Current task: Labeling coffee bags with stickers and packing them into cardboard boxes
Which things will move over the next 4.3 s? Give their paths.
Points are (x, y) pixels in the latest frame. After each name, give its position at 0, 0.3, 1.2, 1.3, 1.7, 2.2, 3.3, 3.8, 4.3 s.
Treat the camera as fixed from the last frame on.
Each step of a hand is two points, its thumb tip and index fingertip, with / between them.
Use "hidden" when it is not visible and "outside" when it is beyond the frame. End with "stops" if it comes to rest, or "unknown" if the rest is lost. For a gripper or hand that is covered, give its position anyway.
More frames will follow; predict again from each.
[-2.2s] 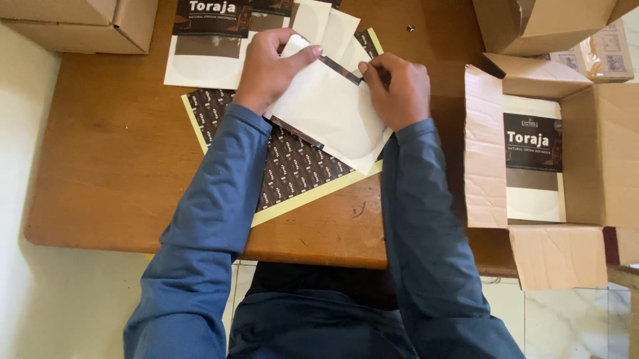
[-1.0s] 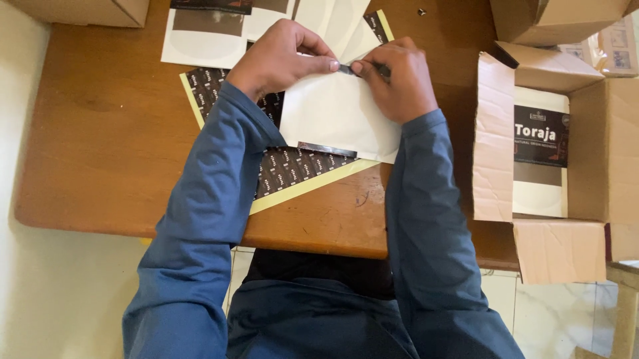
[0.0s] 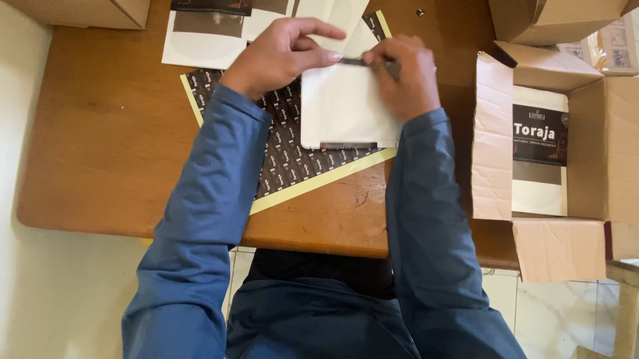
white Toraja coffee pouch: (354, 104) (348, 113) (336, 109) (334, 108) (335, 85) (337, 61) (348, 83) stops
left hand: (337, 59)/(345, 38) (340, 67)/(334, 72) (318, 67)/(327, 18) (310, 63)/(324, 13) (300, 5)/outside (323, 25)/(319, 10) (350, 43)/(341, 33) (350, 41)/(345, 36) (335, 25)/(305, 60)
right hand: (366, 52)/(369, 61) (352, 62)/(359, 71) (355, 63)/(360, 72) (356, 62)/(358, 73) (378, 56)/(372, 58) (370, 37)/(368, 40) (380, 26)/(367, 45) (373, 33)/(366, 39) (367, 37)/(363, 44)

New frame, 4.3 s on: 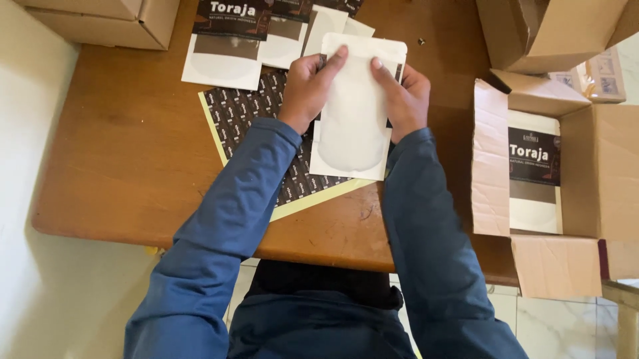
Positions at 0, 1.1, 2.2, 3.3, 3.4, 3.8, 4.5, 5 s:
white Toraja coffee pouch: (356, 106) (358, 85) (360, 77) (360, 72) (360, 72) (358, 72) (357, 68) (365, 61)
left hand: (346, 51)/(317, 81) (349, 54)/(332, 82) (369, 76)/(357, 67) (362, 80)/(351, 60) (365, 97)/(353, 66) (347, 56)/(321, 83) (350, 59)/(327, 88) (357, 73)/(330, 89)
right hand: (375, 62)/(371, 68) (364, 73)/(365, 67) (367, 69)/(369, 73) (372, 69)/(368, 69) (377, 65)/(369, 65) (359, 80)/(364, 69) (361, 76)/(363, 67) (396, 57)/(376, 58)

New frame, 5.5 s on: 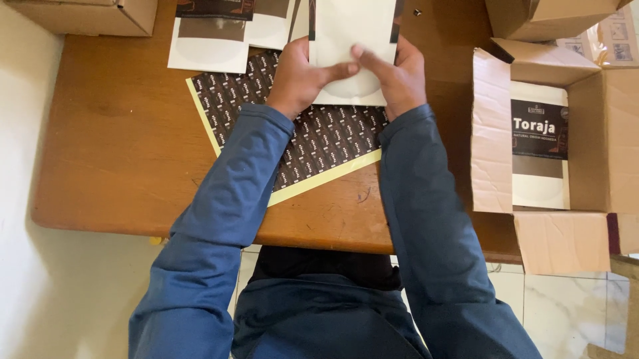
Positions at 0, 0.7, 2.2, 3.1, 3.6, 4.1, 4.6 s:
white Toraja coffee pouch: (352, 35) (366, 26) (352, 12) (355, 7) (351, 11) (352, 9) (354, 14)
left hand: (358, 69)/(345, 46) (358, 66)/(349, 52) (306, 19)/(336, 35) (328, 29)/(338, 37) (332, 36)/(339, 37) (344, 42)/(341, 38) (327, 27)/(335, 24)
right hand: (353, 49)/(359, 35) (397, 22)/(377, 31) (392, 28)/(375, 25) (383, 32)/(366, 31) (371, 44)/(365, 37) (370, 44)/(366, 37) (391, 35)/(401, 37)

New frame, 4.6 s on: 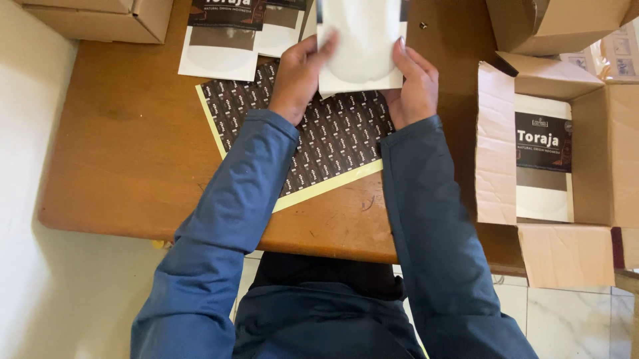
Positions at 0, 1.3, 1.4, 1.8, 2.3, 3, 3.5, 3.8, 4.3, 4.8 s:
white Toraja coffee pouch: (361, 25) (354, 56) (353, 59) (355, 66) (354, 72) (359, 89) (359, 97) (357, 106) stops
left hand: (336, 38)/(342, 34) (353, 62)/(349, 55) (345, 49)/(348, 53) (357, 79)/(350, 58) (348, 55)/(331, 73) (356, 76)/(350, 57) (350, 55)/(328, 82) (352, 63)/(351, 60) (332, 36)/(349, 56) (331, 32)/(317, 71)
right hand: (397, 46)/(407, 48) (367, 64)/(372, 48) (371, 58)/(370, 55) (361, 71)/(370, 56) (381, 47)/(370, 62) (382, 51)/(374, 60) (382, 52)/(375, 62) (368, 64)/(368, 52) (383, 48)/(372, 59) (410, 38)/(409, 60)

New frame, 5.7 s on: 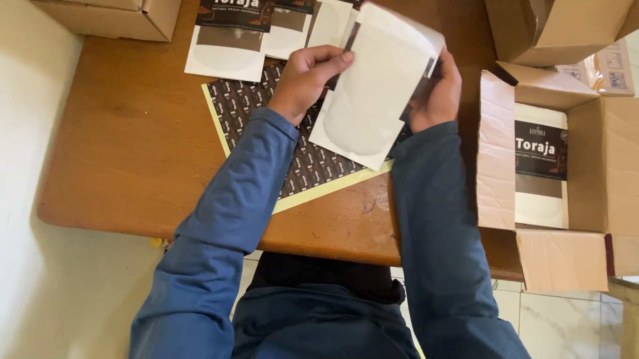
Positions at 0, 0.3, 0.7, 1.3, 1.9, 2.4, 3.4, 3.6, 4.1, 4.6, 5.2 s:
white Toraja coffee pouch: (375, 86) (362, 71) (351, 82) (353, 81) (361, 74) (356, 95) (361, 110) (356, 104) (338, 98) (347, 122) (347, 122)
open cardboard box with pouches: (551, 169) (551, 169) (551, 169) (551, 169) (551, 169) (551, 169) (551, 169) (551, 169) (551, 169) (551, 169) (530, 173)
left hand: (351, 57)/(353, 57) (332, 33)/(336, 57) (321, 23)/(317, 67) (356, 51)/(359, 46) (344, 51)/(348, 71) (339, 44)/(343, 45) (343, 49)/(341, 66) (345, 47)/(296, 77) (309, 34)/(293, 2) (404, 135)/(404, 118) (458, 156)/(457, 155)
right hand: (443, 49)/(425, 49) (399, 80)/(394, 43) (357, 80)/(343, 67) (364, 70)/(359, 65) (406, 53)/(388, 56) (401, 50)/(382, 46) (405, 52)/(390, 57) (396, 52)/(401, 81) (383, 75)/(388, 58) (402, 146)/(404, 137) (453, 199)/(475, 181)

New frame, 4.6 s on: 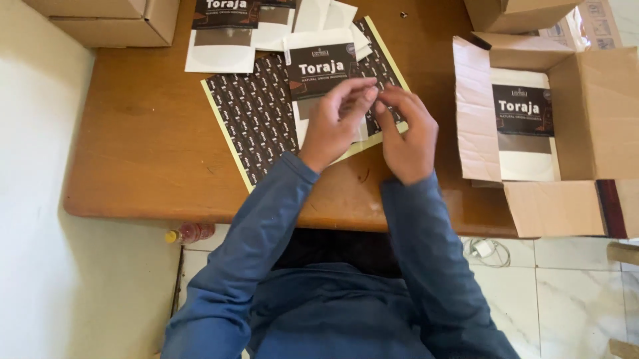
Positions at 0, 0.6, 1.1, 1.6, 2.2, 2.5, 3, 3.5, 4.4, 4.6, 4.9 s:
white Toraja coffee pouch: (326, 88) (326, 88) (324, 90) (190, 63) (350, 63) (379, 82) (389, 109) (375, 113) (347, 42) (349, 50) (347, 48)
open cardboard box with pouches: (534, 130) (512, 127) (463, 108) (404, 102) (383, 114) (394, 108) (396, 112) (380, 112) (356, 33) stops
left hand: (377, 93)/(378, 80) (433, 111)/(433, 111) (325, 105)/(275, 56) (164, 63)/(155, 67) (329, 62)/(310, 41) (376, 105)/(360, 84) (360, 111)/(329, 60) (337, 111)/(291, 43) (306, 45)/(290, 8) (313, 49)/(301, 13) (314, 52)/(327, 28)
right hand: (378, 104)/(378, 96) (429, 147)/(447, 127) (375, 132)/(392, 108) (306, 142)/(322, 115) (400, 159)/(420, 116) (385, 134)/(405, 83) (370, 138)/(396, 122) (454, 86)/(477, 61) (365, 74)/(375, 43) (368, 86)/(375, 56) (372, 90)/(380, 88)

